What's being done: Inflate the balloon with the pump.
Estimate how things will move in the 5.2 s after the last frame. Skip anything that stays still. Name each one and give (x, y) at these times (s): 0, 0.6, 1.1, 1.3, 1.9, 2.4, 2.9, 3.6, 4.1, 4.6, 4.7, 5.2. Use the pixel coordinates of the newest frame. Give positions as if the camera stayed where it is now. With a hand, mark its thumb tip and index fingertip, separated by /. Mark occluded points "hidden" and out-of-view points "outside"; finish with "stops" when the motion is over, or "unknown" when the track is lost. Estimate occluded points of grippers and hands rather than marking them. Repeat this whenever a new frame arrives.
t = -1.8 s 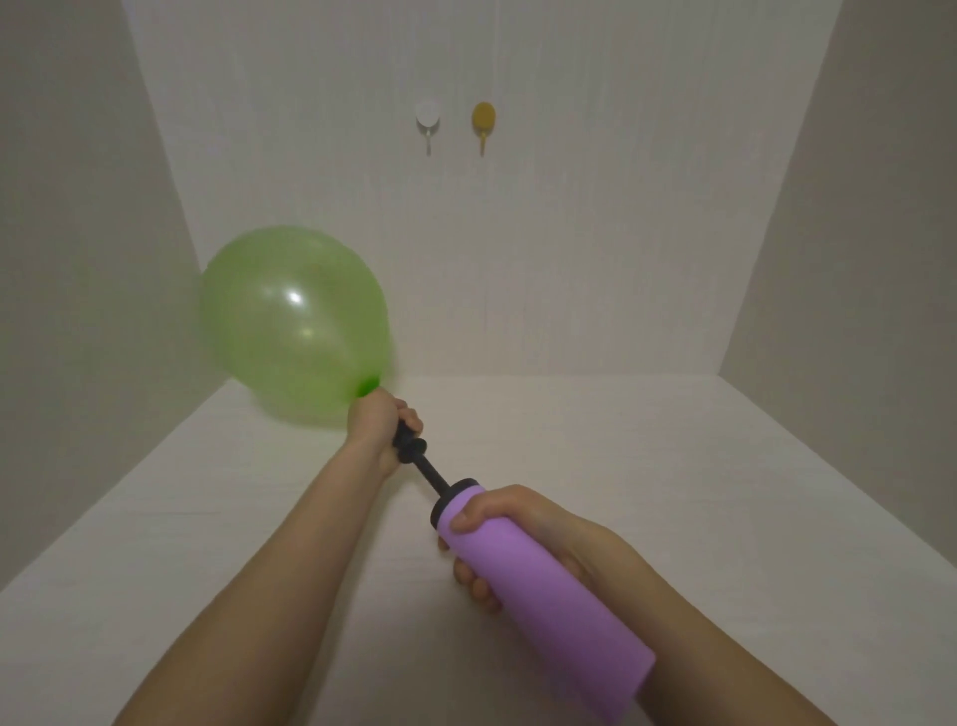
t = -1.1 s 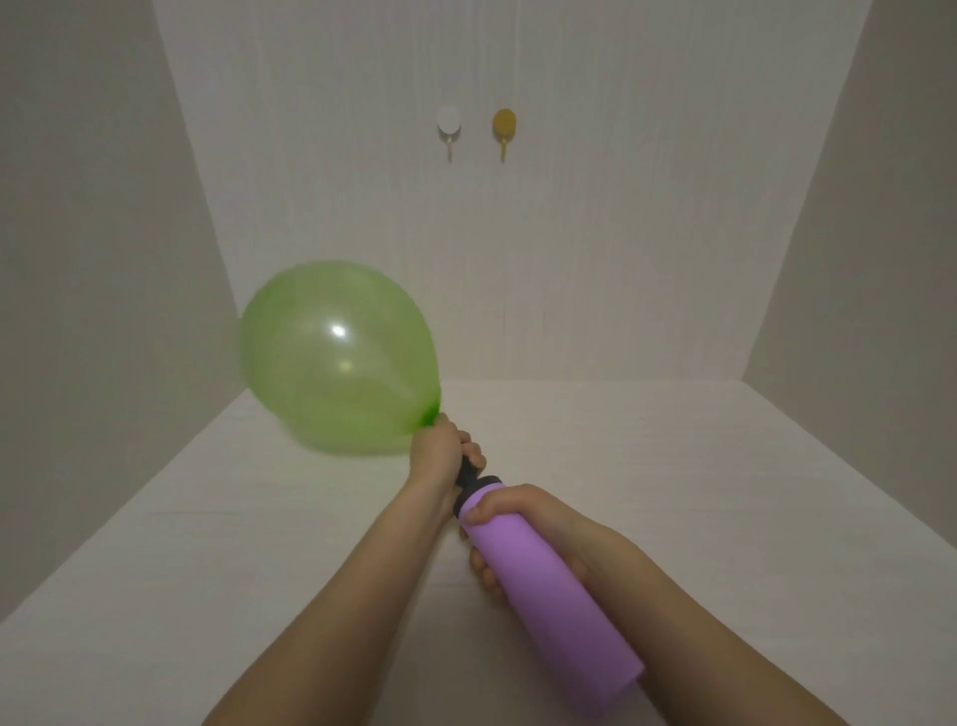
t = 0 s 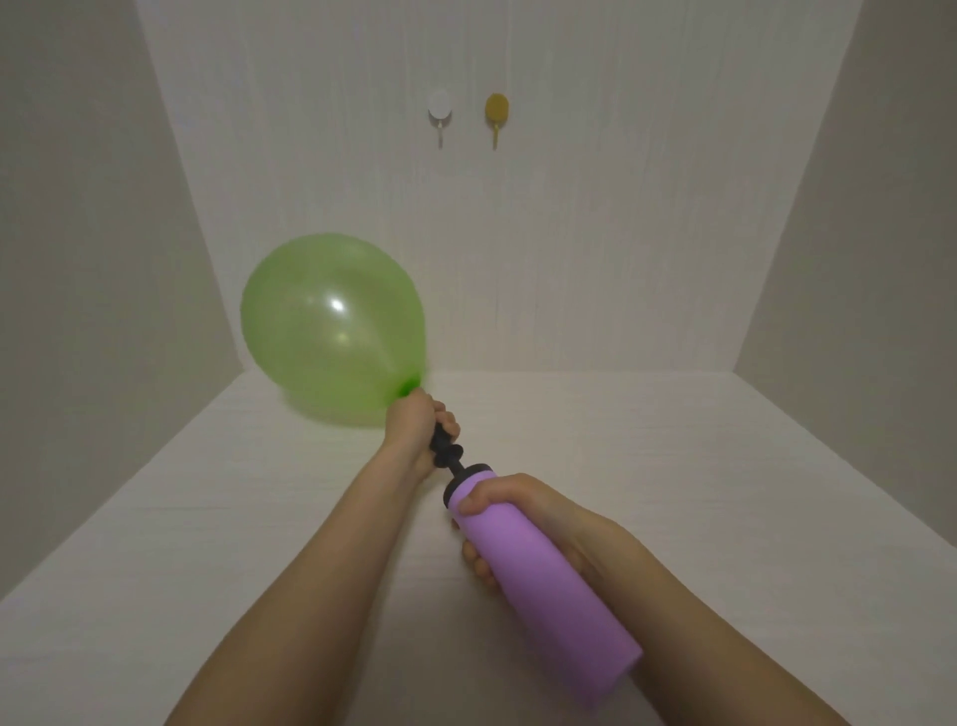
green balloon: (333, 320) (320, 313) (317, 325) (343, 334) (347, 315) (342, 308) (341, 310) (343, 341) (348, 339) (310, 346) (311, 324) (321, 316)
purple balloon pump: (528, 566) (547, 578) (550, 573) (532, 560) (531, 570) (536, 572) (539, 577) (531, 577) (530, 574) (524, 569) (544, 580) (549, 585)
left hand: (425, 410)/(430, 404) (428, 415)/(432, 407) (434, 412)/(438, 405) (450, 419)/(454, 421) (437, 427)/(441, 421) (428, 425)/(433, 417) (425, 432)/(428, 421) (437, 423)/(444, 430) (447, 434)/(452, 435) (437, 423)/(441, 423) (428, 423)/(429, 417) (426, 424)/(427, 417)
right hand: (456, 517)/(461, 546) (473, 525)/(476, 553) (476, 521)/(476, 548) (457, 506)/(465, 539) (461, 519)/(466, 550) (461, 520)/(469, 551) (464, 529)/(474, 559) (454, 527)/(461, 556) (454, 521)/(464, 553) (454, 517)/(461, 551) (464, 526)/(469, 557) (470, 530)/(473, 560)

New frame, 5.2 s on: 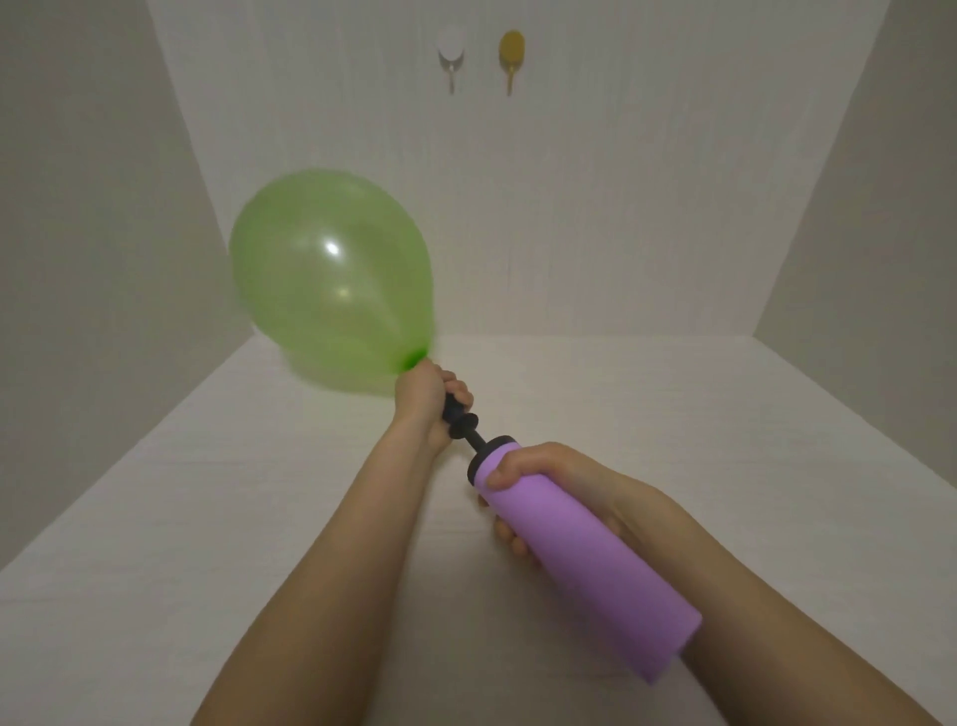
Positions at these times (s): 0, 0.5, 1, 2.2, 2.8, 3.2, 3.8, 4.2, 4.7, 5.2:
green balloon: (332, 268) (344, 274) (322, 288) (327, 254) (381, 259) (368, 278) (328, 297) (365, 295) (341, 294) (344, 299)
purple balloon pump: (565, 539) (563, 548) (554, 539) (556, 543) (560, 551) (556, 546) (543, 539) stops
left hand: (439, 381)/(441, 374) (434, 385)/(436, 377) (442, 391)/(444, 387) (439, 394)/(441, 387) (441, 401)/(443, 393) (444, 402)/(446, 395) (448, 395)/(448, 393) (452, 401)/(454, 395) (450, 402)/(451, 396) (449, 397)/(448, 391)
right hand: (486, 483)/(489, 512) (480, 495)/(485, 524) (475, 488)/(485, 520) (474, 494)/(484, 525) (474, 502)/(484, 533) (475, 500)/(486, 531) (465, 490)/(478, 522) stops

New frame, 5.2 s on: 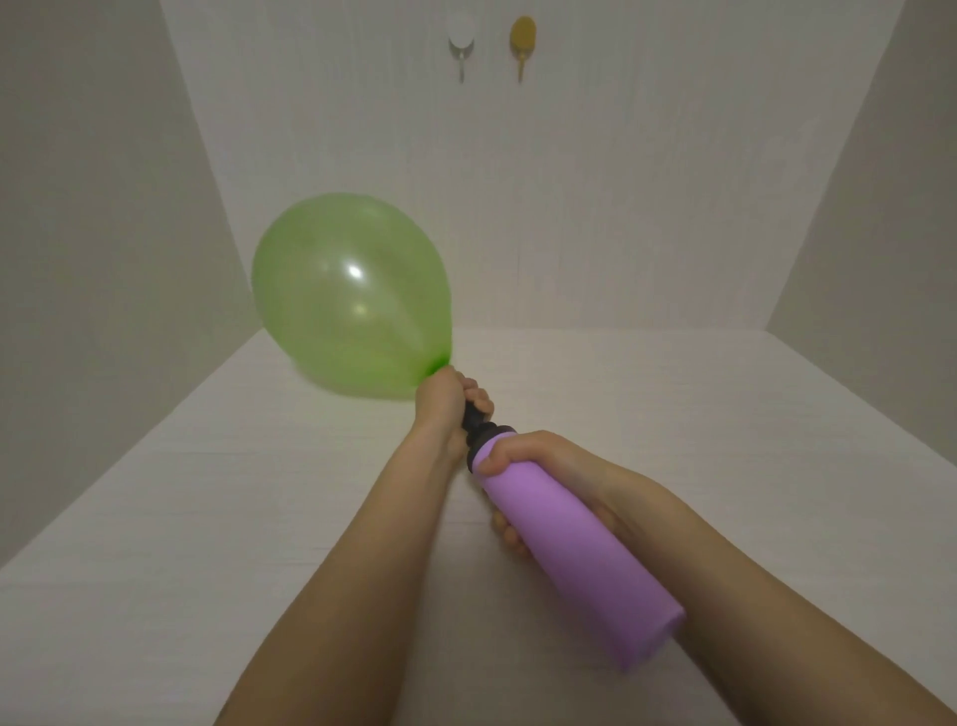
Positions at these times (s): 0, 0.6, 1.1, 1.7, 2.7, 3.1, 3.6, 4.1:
green balloon: (353, 289) (356, 290) (332, 296) (384, 286) (372, 284) (366, 289) (356, 290) (372, 286)

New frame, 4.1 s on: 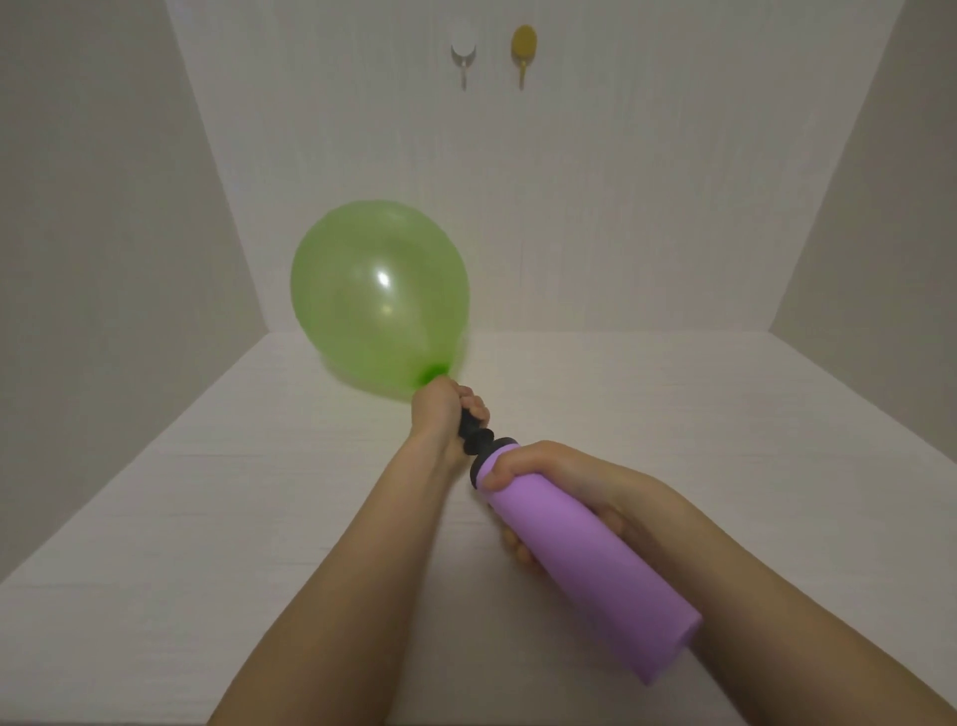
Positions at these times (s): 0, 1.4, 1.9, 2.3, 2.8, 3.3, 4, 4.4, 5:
green balloon: (380, 292) (391, 296) (387, 296) (377, 299) (396, 291) (357, 300) (396, 298) (395, 299) (364, 301)
right hand: (484, 489)/(500, 525) (476, 481)/(489, 515) (480, 488)/(493, 521) (480, 485)/(493, 517) (482, 488)/(495, 524) (479, 494)/(490, 529) (476, 447)/(480, 392) (485, 453)/(477, 407) (497, 463)/(469, 429)

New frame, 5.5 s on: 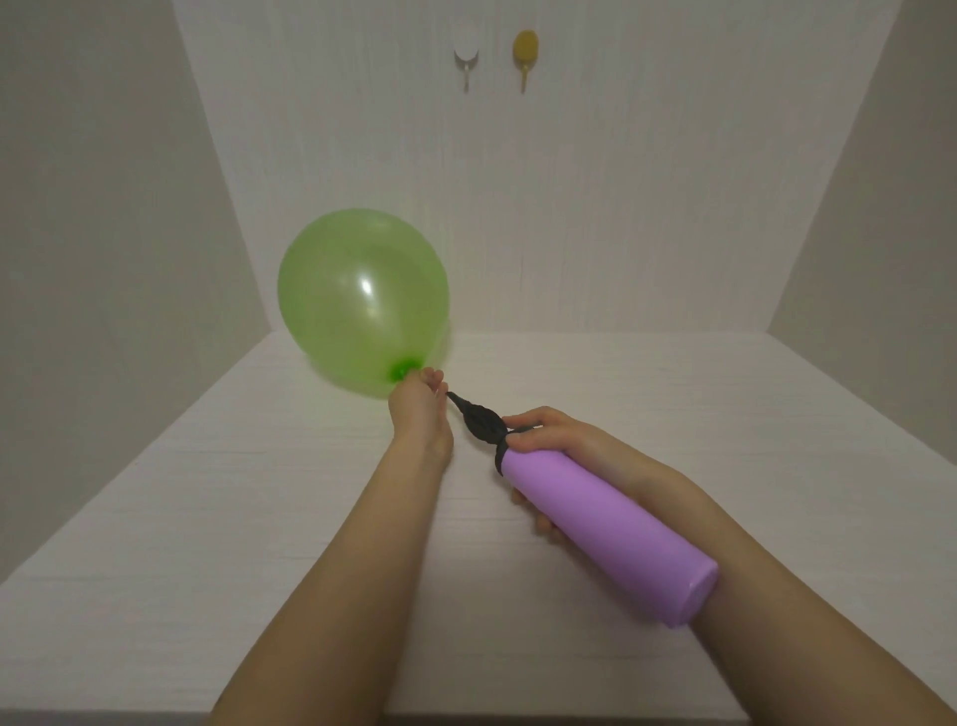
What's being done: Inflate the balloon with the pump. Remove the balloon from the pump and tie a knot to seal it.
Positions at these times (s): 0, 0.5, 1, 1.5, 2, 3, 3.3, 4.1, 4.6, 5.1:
green balloon: (363, 296) (367, 301) (406, 296) (409, 295) (429, 294) (437, 230) (440, 242) (358, 308) (390, 338) (543, 418)
purple balloon pump: (586, 512) (571, 473) (592, 433) (603, 413) (619, 391) (619, 391) (619, 391) (619, 391) (619, 391) hidden
left hand: (427, 382)/(437, 372) (460, 385)/(468, 381) (460, 382)/(484, 383) (463, 387)/(481, 381) (481, 388)/(506, 394) (507, 336)/(504, 351) (528, 312)/(579, 261) (487, 301)/(475, 307) (493, 206)/(482, 231) (488, 234)/(500, 255)
right hand: (503, 445)/(498, 430) (514, 402)/(525, 416) (556, 392)/(573, 389) (575, 372)/(587, 377) (462, 365)/(484, 390) (507, 337)/(503, 342) (523, 315)/(519, 321) (530, 335)/(526, 340) (536, 223)/(524, 232) (475, 187)/(475, 194)

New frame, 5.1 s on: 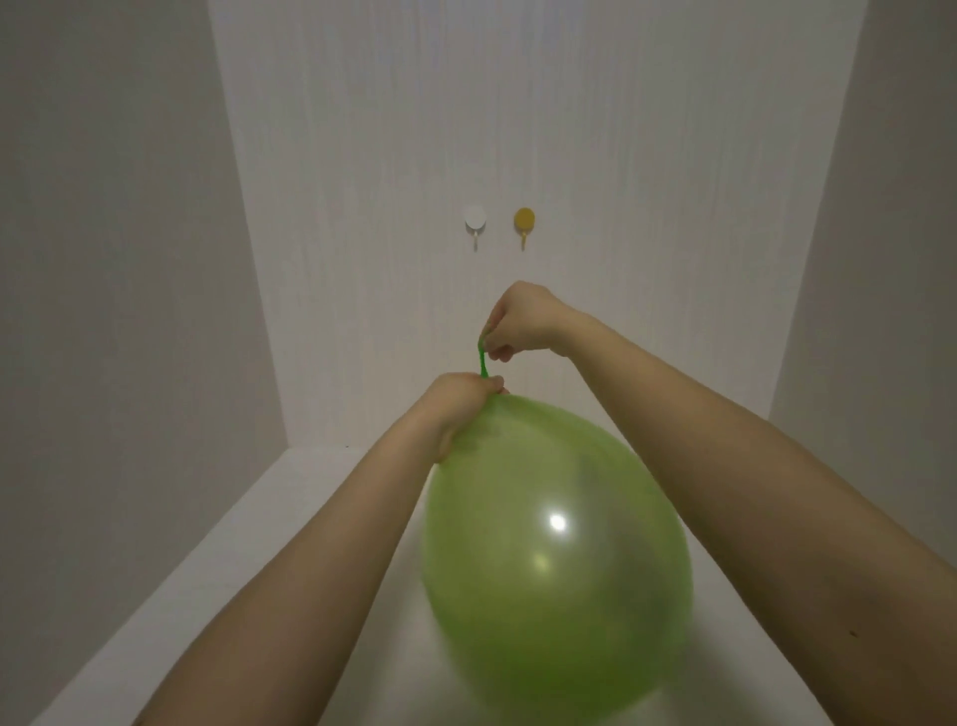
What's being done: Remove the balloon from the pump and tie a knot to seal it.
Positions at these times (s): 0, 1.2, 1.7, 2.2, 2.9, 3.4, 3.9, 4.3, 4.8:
green balloon: (555, 554) (577, 566) (582, 573) (579, 571) (576, 580) stops
left hand: (500, 381)/(511, 400) (481, 390)/(501, 388) (493, 410)/(492, 408) (477, 402)/(465, 398) (492, 408)/(472, 406) (465, 416)/(475, 417) (466, 410)/(491, 410) (465, 398)/(483, 407) (460, 404)/(474, 387)
right hand: (488, 340)/(488, 344) (495, 377)/(484, 383) (517, 398)/(520, 397) (528, 404)/(528, 406) (485, 403)/(485, 400) (471, 422)/(479, 421) (476, 410)/(476, 415) (482, 402)/(480, 407) (485, 393)/(489, 399)

